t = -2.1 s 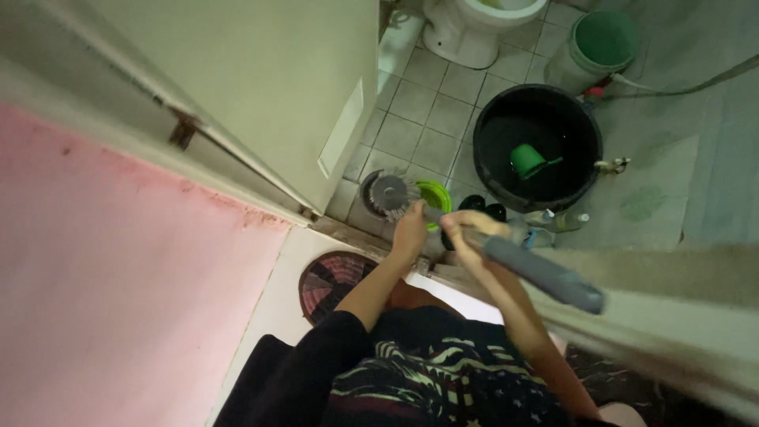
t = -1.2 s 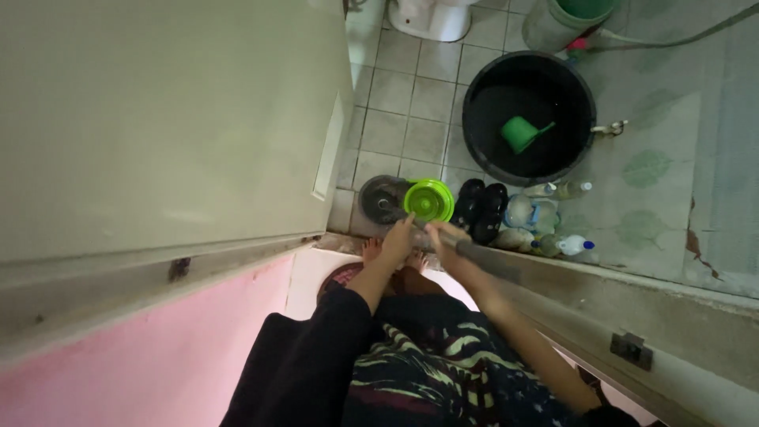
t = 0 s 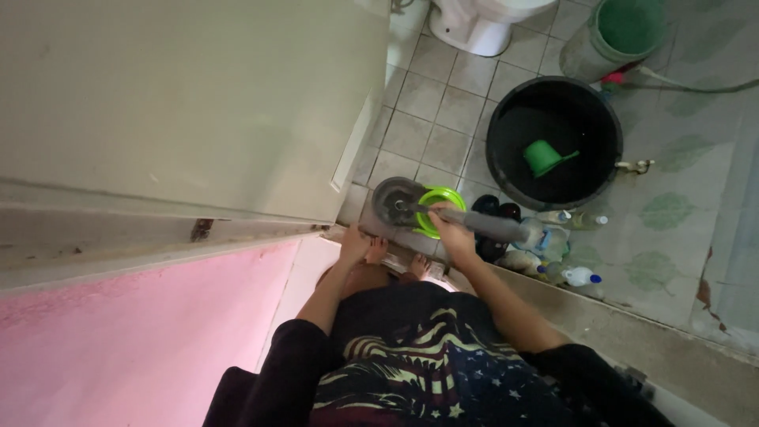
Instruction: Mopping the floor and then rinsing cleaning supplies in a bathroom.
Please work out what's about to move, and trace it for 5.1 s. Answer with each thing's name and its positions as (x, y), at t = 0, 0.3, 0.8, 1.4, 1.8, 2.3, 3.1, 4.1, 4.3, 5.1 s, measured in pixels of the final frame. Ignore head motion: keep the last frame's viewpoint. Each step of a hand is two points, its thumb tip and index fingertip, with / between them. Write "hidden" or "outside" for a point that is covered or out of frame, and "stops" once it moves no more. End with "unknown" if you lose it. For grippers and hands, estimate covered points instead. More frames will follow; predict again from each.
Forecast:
spin mop with metal pole and grey grip: (441, 213) (442, 187) (436, 223) (393, 173) (367, 156) (341, 191) (373, 169) (458, 180) (482, 197) (458, 170)
left hand: (369, 234)/(363, 222) (387, 238)/(388, 228) (382, 241)/(375, 244) (407, 186)/(394, 169) (391, 175)/(383, 172) (382, 181)/(379, 176) (393, 172)/(382, 160) (478, 183)/(457, 188) (501, 188)/(480, 196) (480, 162)/(462, 158)
right hand: (429, 213)/(431, 208) (425, 193)/(431, 190) (426, 224)/(424, 220) (410, 185)/(409, 167) (413, 227)/(417, 227) (406, 210)/(403, 217) (390, 178)/(404, 141) (454, 140)/(468, 164) (507, 148)/(519, 178) (466, 140)/(488, 143)

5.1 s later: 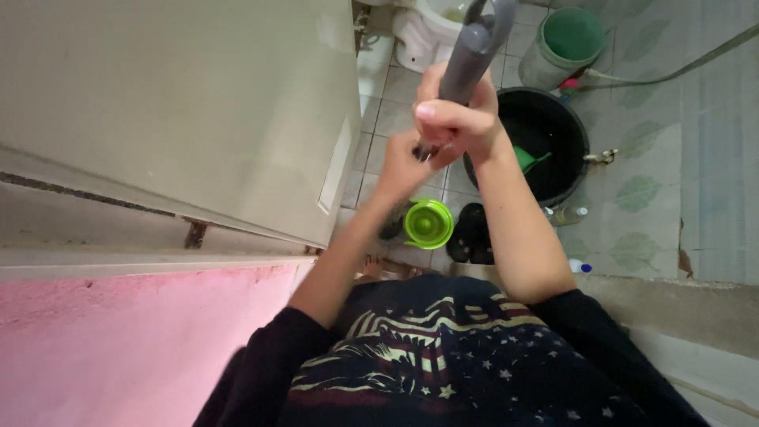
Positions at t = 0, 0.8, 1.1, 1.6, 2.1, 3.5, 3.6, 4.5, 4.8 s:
spin mop with metal pole and grey grip: (427, 147) (375, 147) (296, 252) (310, 316) (284, 338) (302, 341) (303, 343) (311, 244) (380, 150)
left hand: (446, 146)/(432, 146) (402, 126)/(379, 138) (308, 230)/(308, 234) (273, 332)/(293, 344) (227, 386)/(256, 384) (255, 388)/(281, 397) (255, 385)/(280, 396) (319, 223)/(317, 226) (389, 146)/(387, 159)
right hand: (423, 111)/(440, 115) (366, 180)/(357, 155) (337, 257)/(334, 247) (325, 303)/(324, 292) (315, 301)/(315, 295) (329, 300)/(329, 299) (330, 301)/(329, 299) (350, 245)/(355, 243) (372, 200)/(364, 187)

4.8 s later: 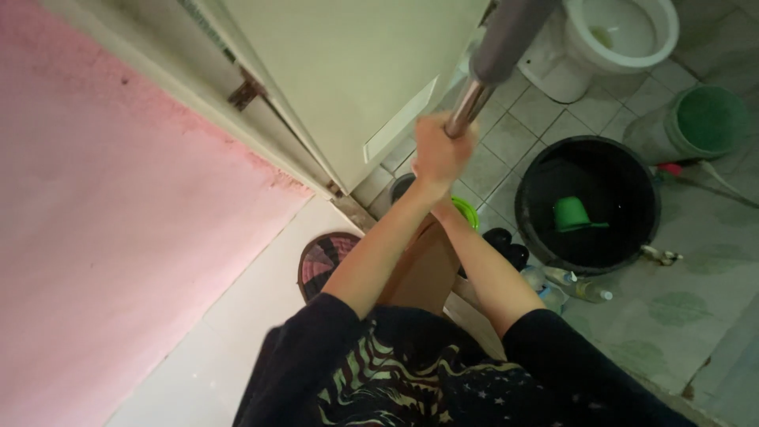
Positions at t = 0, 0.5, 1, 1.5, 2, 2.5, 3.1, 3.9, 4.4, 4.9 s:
spin mop with metal pole and grey grip: (453, 127) (549, 150) (604, 196) (530, 141) (507, 143) (407, 134) (270, 272) (269, 253) (227, 245) (236, 259)
left hand: (470, 123)/(459, 136) (579, 148)/(570, 146) (648, 206)/(635, 196) (571, 143)/(558, 143) (549, 141)/(511, 147) (450, 126)/(430, 152) (211, 306)/(212, 319) (217, 284)/(212, 290) (143, 284)/(137, 290) (199, 276)/(189, 291)
right hand: (415, 174)/(414, 157) (459, 171)/(457, 177) (507, 183)/(501, 199) (509, 144)/(503, 135) (467, 148)/(474, 138) (409, 136)/(404, 135) (330, 235)/(326, 228) (329, 225)/(331, 223) (304, 215)/(296, 211) (284, 231)/(286, 226)

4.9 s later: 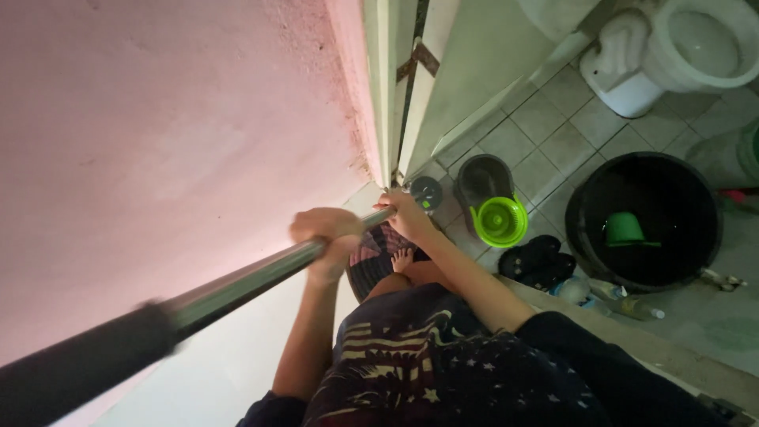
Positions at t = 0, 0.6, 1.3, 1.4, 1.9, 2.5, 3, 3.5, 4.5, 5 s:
spin mop with metal pole and grey grip: (350, 230) (372, 236) (393, 247) (393, 245) (385, 236) (389, 242) (397, 207) (591, 177) (582, 154) (606, 166)
left hand: (352, 238)/(338, 251) (385, 236)/(376, 247) (402, 242)/(397, 250) (400, 239)/(396, 247) (398, 238)/(387, 247) (398, 238)/(396, 243) (431, 208)/(429, 210) (594, 205)/(617, 186) (559, 175)/(558, 172) (592, 182)/(592, 176)
right hand: (377, 211)/(380, 206) (400, 218)/(401, 218) (407, 226)/(408, 230) (405, 229)/(408, 230) (404, 225)/(405, 223) (402, 222)/(402, 230) (416, 207)/(418, 201) (561, 174)/(562, 168) (579, 164)/(630, 119) (607, 140)/(598, 161)

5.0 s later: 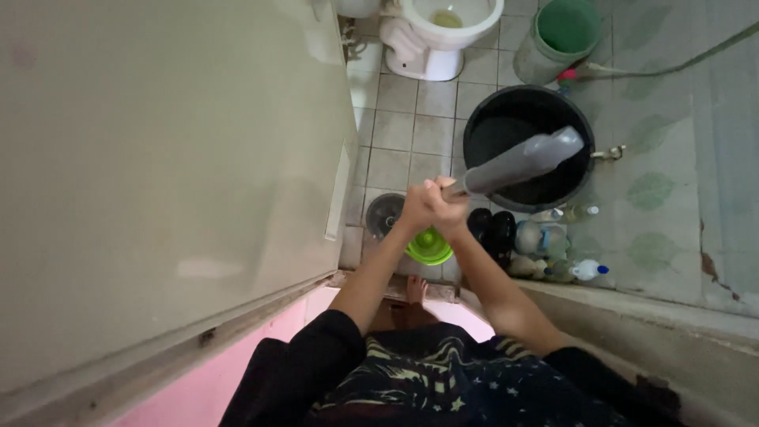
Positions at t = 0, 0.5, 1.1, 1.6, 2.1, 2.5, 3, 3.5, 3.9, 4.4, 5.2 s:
spin mop with metal pole and grey grip: (446, 192) (435, 181) (431, 161) (441, 191) (440, 162) (414, 177) (411, 186) (415, 195) (452, 170) (436, 198) (458, 174)
left hand: (449, 206)/(445, 198) (437, 190)/(434, 186) (432, 196)/(443, 170) (456, 210)/(452, 194) (438, 178)/(431, 175) (416, 196)/(411, 185) (421, 191)/(425, 175) (427, 199)/(428, 185) (452, 187)/(449, 184) (430, 217)/(426, 199) (464, 190)/(450, 195)
right hand: (427, 181)/(435, 199) (412, 173)/(423, 195) (407, 158)/(414, 174) (420, 185)/(431, 196) (423, 151)/(428, 177) (399, 200)/(402, 196) (394, 189)/(417, 161) (396, 192)/(402, 183) (435, 157)/(445, 161) (417, 187)/(423, 206) (486, 214)/(505, 183)

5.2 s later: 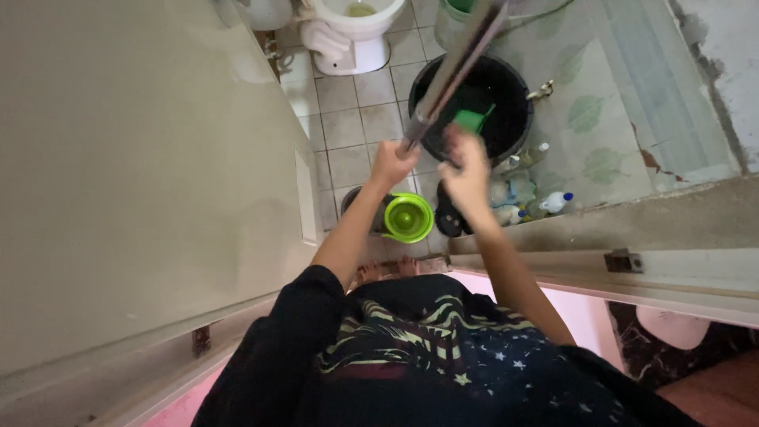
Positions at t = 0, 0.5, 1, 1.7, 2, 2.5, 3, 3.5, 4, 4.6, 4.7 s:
spin mop with metal pole and grey grip: (410, 140) (437, 117) (457, 142) (468, 164) (459, 174) (449, 178) (447, 171) (485, 143) (457, 178) (453, 167) (451, 164)
left hand: (421, 153)/(410, 163) (457, 113)/(440, 124) (474, 141)/(463, 150) (467, 180)/(456, 185) (449, 194)/(445, 196) (443, 205)/(446, 174) (460, 168)/(464, 159) (494, 159)/(492, 145) (462, 179)/(461, 181) (461, 155)/(466, 151) (464, 164)/(465, 152)
right hand: (442, 163)/(451, 128) (404, 165)/(405, 157) (428, 179)/(433, 167) (471, 127)/(483, 126) (448, 151)/(458, 167) (442, 158)/(450, 176) (437, 150)/(443, 167) (482, 108)/(487, 135) (452, 155)/(461, 178) (444, 149)/(449, 168) (441, 144)/(448, 163)

